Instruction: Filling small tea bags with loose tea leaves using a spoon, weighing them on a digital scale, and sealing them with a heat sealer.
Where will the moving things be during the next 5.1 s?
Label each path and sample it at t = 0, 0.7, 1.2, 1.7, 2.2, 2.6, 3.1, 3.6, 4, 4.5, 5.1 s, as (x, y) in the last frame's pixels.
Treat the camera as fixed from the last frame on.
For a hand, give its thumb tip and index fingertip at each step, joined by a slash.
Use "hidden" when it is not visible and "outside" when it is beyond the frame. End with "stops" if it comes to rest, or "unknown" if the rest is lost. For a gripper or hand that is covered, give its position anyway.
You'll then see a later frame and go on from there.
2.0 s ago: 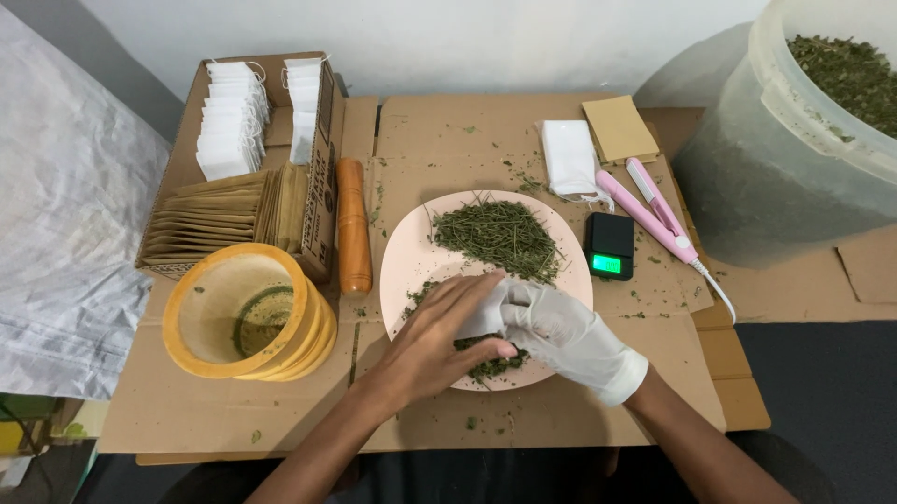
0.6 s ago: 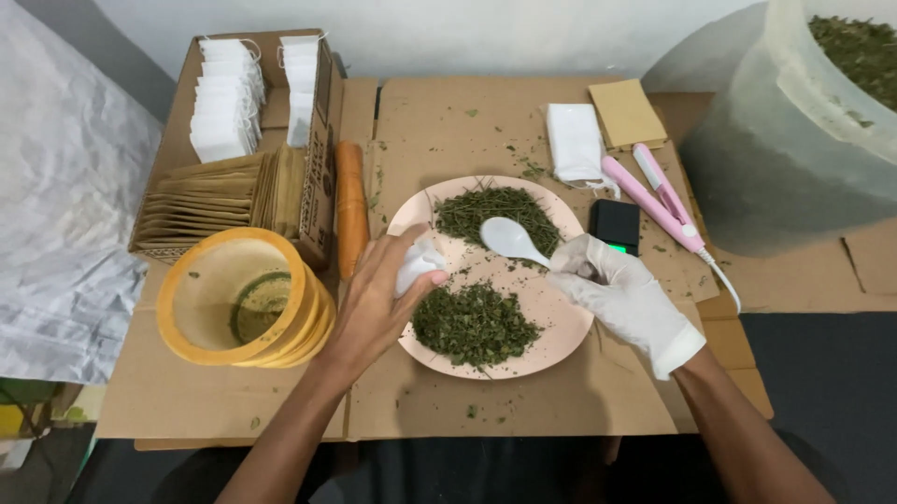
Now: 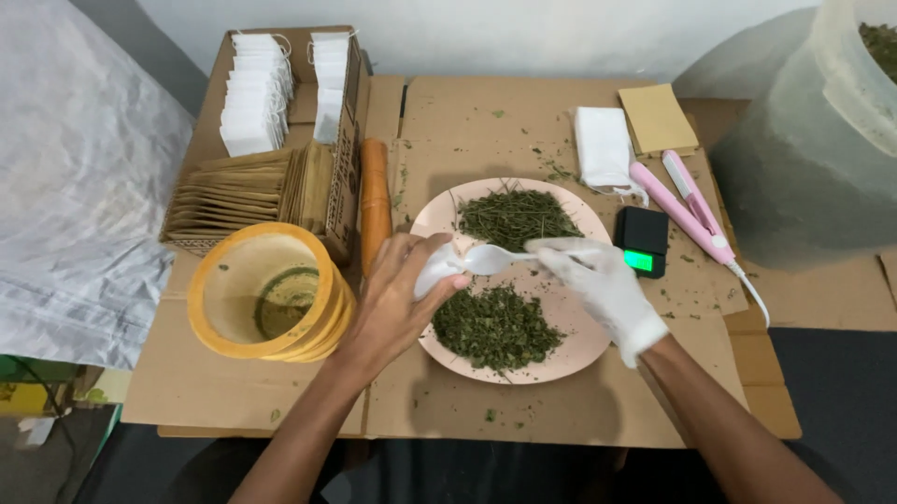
white plastic spoon: (505, 258) (531, 267) (531, 274) (517, 299) (535, 254) (516, 284) (538, 265) (527, 279) (515, 296) (533, 273) (549, 269)
small white tea bag: (437, 270) (452, 281) (462, 290) (476, 293) (450, 267) (454, 270) (451, 274) (473, 287) (470, 280) (454, 269) (458, 275)
left hand: (461, 282)/(449, 238) (473, 298)/(457, 250) (485, 313)/(470, 257) (493, 320)/(478, 258) (466, 287)/(451, 234) (468, 290)/(452, 236) (467, 294)/(452, 239) (487, 310)/(477, 255) (476, 297)/(463, 247) (468, 289)/(453, 239) (472, 295)/(457, 242)
right hand: (533, 257)/(531, 248) (563, 248)/(556, 249) (566, 255)/(559, 256) (534, 302)/(522, 299) (561, 249)/(560, 243) (535, 270)/(532, 274) (567, 246)/(567, 250) (548, 257)/(546, 269) (552, 311)/(538, 290) (559, 257)/(560, 262) (577, 250)/(578, 253)

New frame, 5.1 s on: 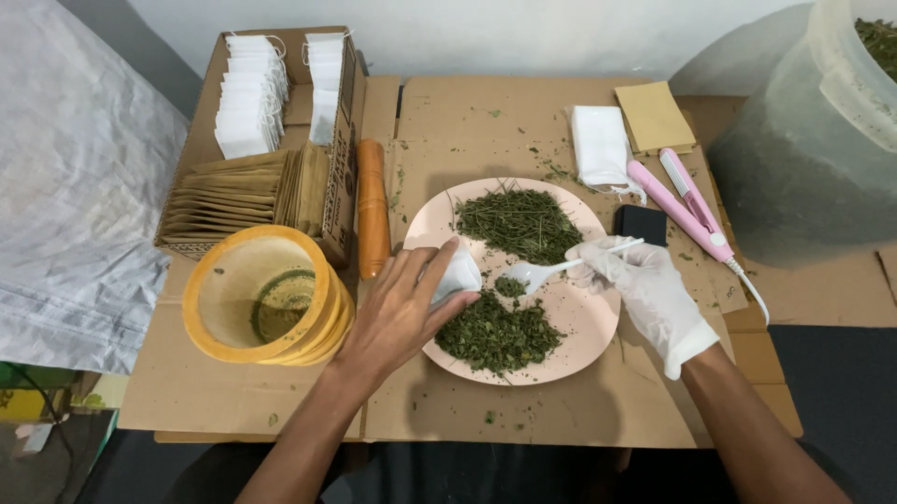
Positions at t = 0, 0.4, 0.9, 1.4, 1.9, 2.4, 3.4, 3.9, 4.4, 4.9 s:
white plastic spoon: (548, 270) (552, 265) (540, 274) (549, 264) (532, 277) (536, 269) (543, 267) (558, 269) (547, 266) (538, 289)
right hand: (575, 251)/(577, 254) (588, 242)/(586, 246) (556, 265)/(559, 267) (572, 267)/(568, 258) (564, 279)/(557, 272) (565, 271)/(561, 265) (562, 266)/(565, 263) (579, 264)/(583, 258) (572, 263)/(574, 260) (558, 273)/(561, 281)

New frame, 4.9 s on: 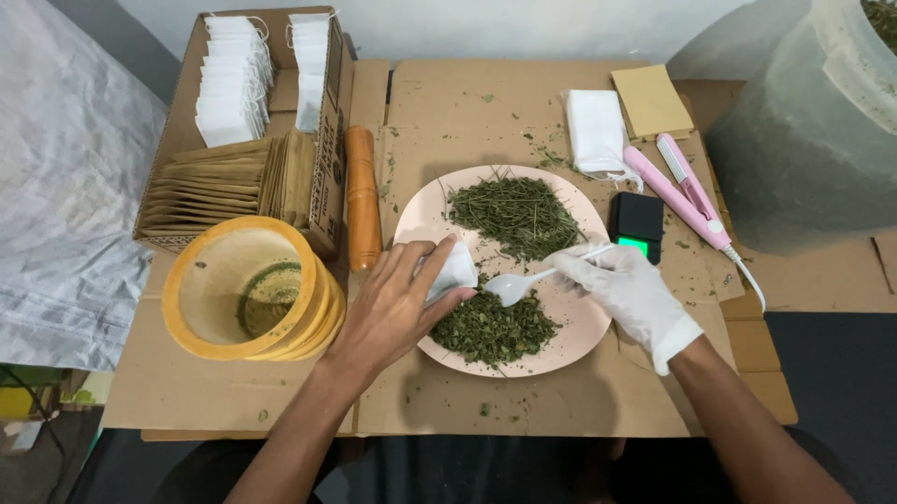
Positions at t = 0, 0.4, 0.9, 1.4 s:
white plastic spoon: (530, 280) (548, 263) (530, 260) (505, 292)
right hand: (551, 263)/(553, 271) (583, 236)/(582, 243) (573, 240)/(565, 246) (532, 299)/(520, 287)

